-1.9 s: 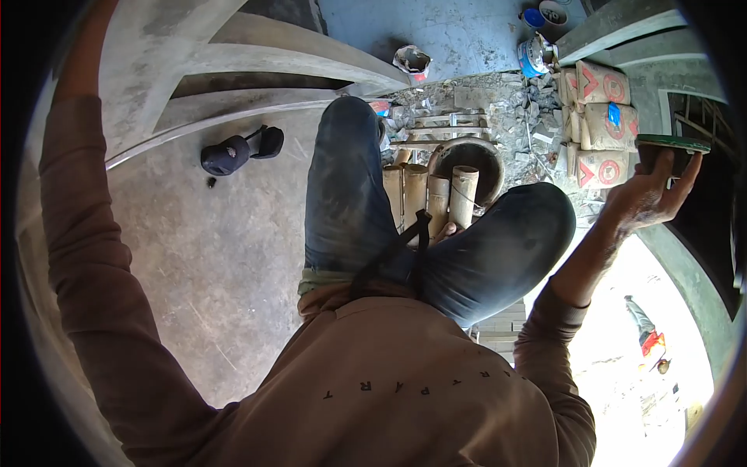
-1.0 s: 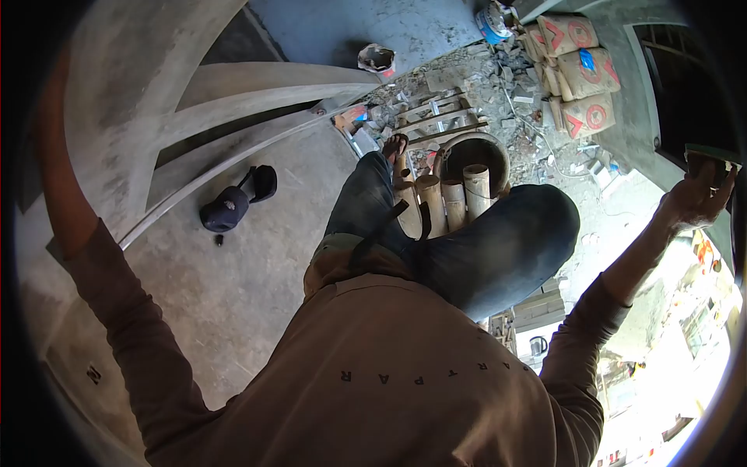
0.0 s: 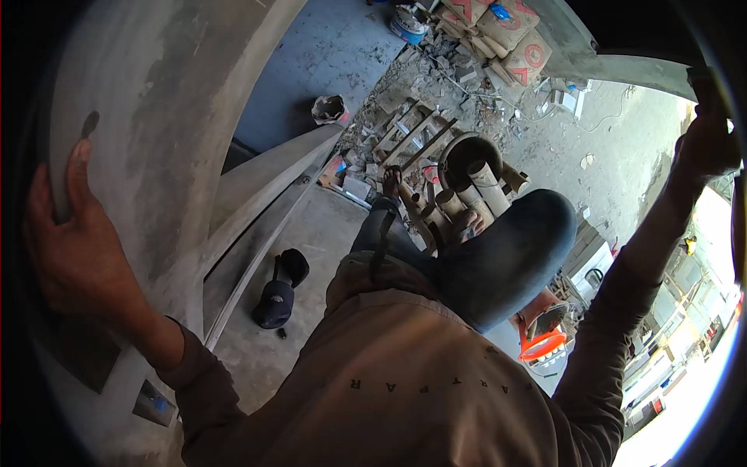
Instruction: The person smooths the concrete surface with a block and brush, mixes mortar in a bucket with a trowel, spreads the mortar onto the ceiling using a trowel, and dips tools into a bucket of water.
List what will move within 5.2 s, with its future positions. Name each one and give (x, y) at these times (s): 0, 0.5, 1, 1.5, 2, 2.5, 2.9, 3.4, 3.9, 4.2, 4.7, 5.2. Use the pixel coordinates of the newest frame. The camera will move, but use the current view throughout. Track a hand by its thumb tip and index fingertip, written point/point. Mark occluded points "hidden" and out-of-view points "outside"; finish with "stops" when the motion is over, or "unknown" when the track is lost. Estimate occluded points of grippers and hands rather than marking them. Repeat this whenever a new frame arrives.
green plastering float: hidden (609, 103) (638, 130) (672, 165) (594, 293) (561, 339) (561, 336) (557, 324) (554, 358) (553, 359) (560, 353) (560, 358)
grey mortar bucket: (544, 318) (544, 318) (544, 318) (544, 318) (544, 318) (544, 318) (547, 316) (531, 293) stops
left hand: (84, 148)/(51, 171) (77, 151)/(41, 184) (79, 170)/(39, 201) (282, 167)/(170, 151) (400, 191)/(397, 214) (432, 130)/(418, 110) (426, 167)/(419, 145) (412, 162)/(407, 143) (394, 148)/(390, 129) (369, 146)/(364, 128) (388, 152)/(384, 136) (384, 155)/(379, 139)

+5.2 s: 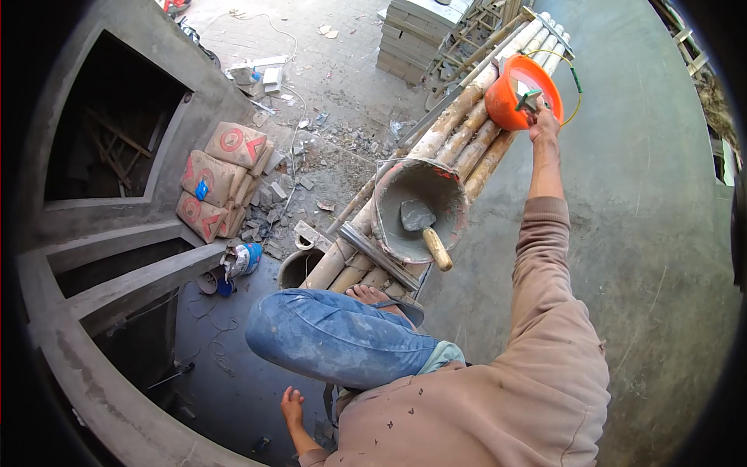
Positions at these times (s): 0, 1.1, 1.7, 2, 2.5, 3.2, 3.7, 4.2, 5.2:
green plastering float: (529, 99) (496, 146) (496, 146) (496, 146) (496, 146) (496, 146) (496, 146) (496, 146) (477, 168)
orange water bucket: (523, 93) (507, 130) (492, 151) stops
left hand: (297, 390)/(290, 386) (302, 375)/(295, 369) (311, 373)/(305, 367) (311, 373)/(305, 367) (324, 386)/(318, 381) (348, 385)/(351, 381) (261, 384)/(248, 371) (211, 366)/(200, 345) (323, 412)/(324, 404)
right hand: (535, 100)/(534, 101) (509, 162)/(511, 163) (475, 191)/(474, 190) (494, 192)/(491, 191) (468, 162)/(472, 162) (495, 58)/(485, 45) (392, 119)/(386, 112) (372, 130)/(359, 119) (484, 166)/(496, 162)

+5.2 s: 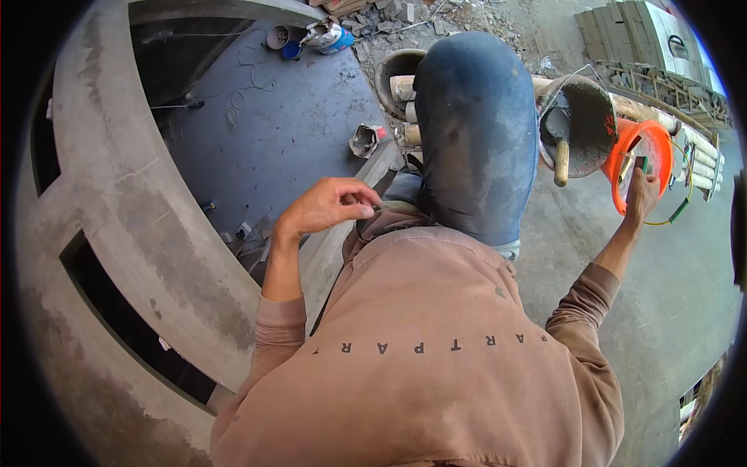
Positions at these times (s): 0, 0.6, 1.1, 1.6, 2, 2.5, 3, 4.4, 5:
green plastering float: (643, 166) (632, 166) (661, 191) (635, 207) (645, 205) (647, 201) (632, 201) (652, 188) (634, 177)
wooden-handled trowel: (560, 140) (560, 140) (560, 140) (562, 133) (562, 129) (583, 128) (574, 119) (584, 113) (579, 125)
left hand: (371, 209)/(375, 201) (390, 226)/(394, 220) (545, 241)/(559, 219) (574, 178)/(579, 170) (575, 171)/(575, 161) (591, 147)/(577, 138) (589, 128)/(580, 135) (605, 144)/(578, 144) (597, 141)/(579, 125)
right hand: (638, 169)/(643, 178) (628, 160)/(635, 172) (656, 180)/(655, 188) (640, 193)/(638, 202) (641, 192)/(642, 197) (628, 194)/(647, 195) (618, 194)/(627, 193) (624, 175)/(634, 170) (612, 167)/(626, 165)

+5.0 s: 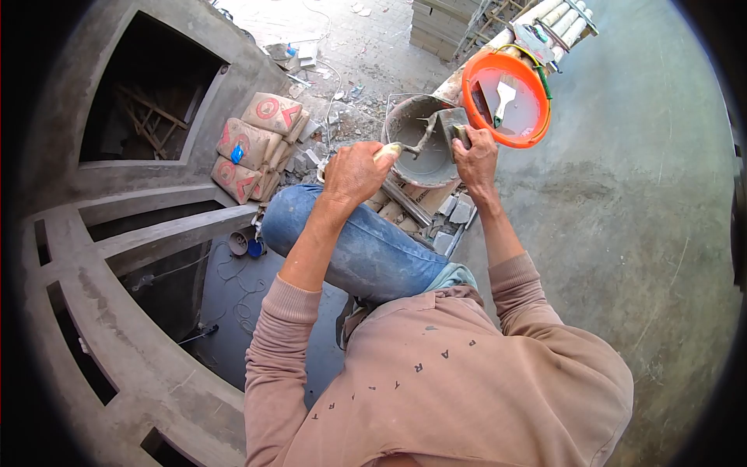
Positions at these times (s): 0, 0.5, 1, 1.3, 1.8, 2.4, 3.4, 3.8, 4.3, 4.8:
green plastering float: (455, 131) (424, 139) (445, 124) (463, 124) (416, 136) (416, 131) (423, 133) (467, 131) (466, 143) (452, 140)
wooden-handled trowel: (414, 145) (406, 143) (413, 150) (418, 140) (410, 150) (407, 149) (405, 135) (404, 131) (408, 140) (407, 124)
left hand: (395, 154)/(384, 158) (392, 166)/(386, 154) (389, 172)/(384, 160) (387, 163)/(384, 152) (392, 157)/(394, 152) (393, 158)/(392, 154) (393, 159)/(390, 151) (380, 155)/(376, 149) (380, 163)/(377, 153) (377, 146)/(378, 140)
right hand: (457, 140)/(464, 123) (434, 160)/(437, 137) (445, 144)/(450, 127) (463, 145)/(469, 125) (433, 157)/(430, 133) (428, 151)/(423, 129) (422, 160)/(430, 135) (472, 139)/(476, 125) (474, 155)/(478, 138) (464, 148)/(468, 129)

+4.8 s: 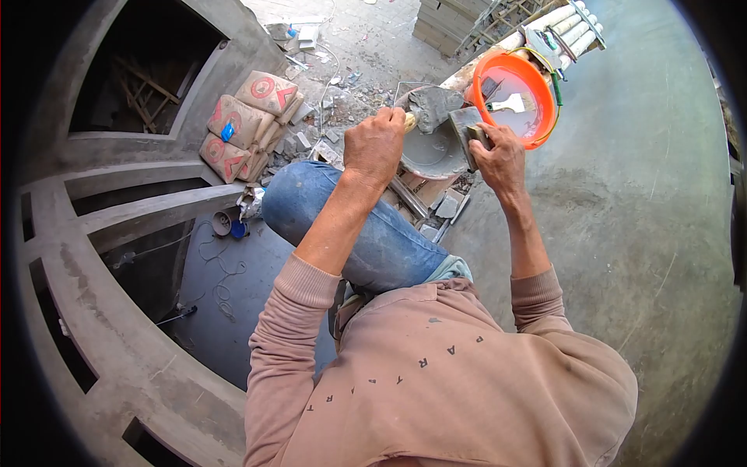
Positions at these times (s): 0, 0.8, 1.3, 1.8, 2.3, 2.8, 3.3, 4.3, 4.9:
green plastering float: (468, 133) (440, 66) (466, 103) (470, 150) (506, 133) (514, 128) (513, 107) (513, 107) hidden
grey mortar bucket: (434, 132) (434, 132) (434, 132) (434, 132) (434, 132) (434, 132) (434, 132) (438, 136) (396, 188)
wooden-handled trowel: (424, 112) (418, 119) (424, 118) (423, 115) (423, 116) (419, 117) (418, 108) hidden (298, 80)
left hand: (392, 131)/(394, 124) (380, 134)/(382, 126) (410, 129)/(403, 146) (410, 123)/(403, 146) (408, 126)/(400, 149) (402, 128)/(395, 150) (401, 122)/(401, 140) (397, 131)/(393, 128) (133, 375)/(109, 381)
right hand: (477, 143)/(482, 124) (446, 61)/(453, 64) (466, 120)/(482, 103) (480, 163)/(483, 157) (522, 133)/(515, 128) (522, 127)/(522, 125) (462, 102)/(457, 116) (488, 156)/(486, 149) (353, 105)/(348, 89)

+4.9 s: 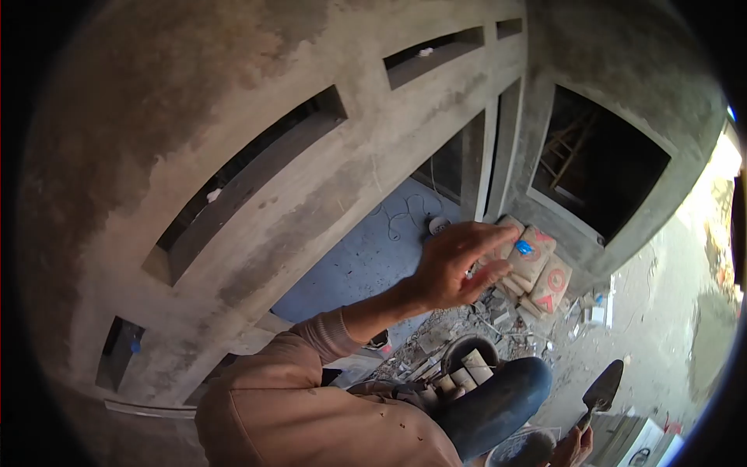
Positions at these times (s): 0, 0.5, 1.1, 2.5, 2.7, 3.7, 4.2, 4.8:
wooden-handled trowel: (599, 393) (562, 191) hidden hidden hidden hidden outside outside
left hand: (503, 268)/(511, 234) (188, 223)/(186, 221) (176, 230)/(172, 235) (176, 231)/(166, 227) stops
right hand: (579, 428)/(585, 419) (562, 263)/(573, 239) unknown

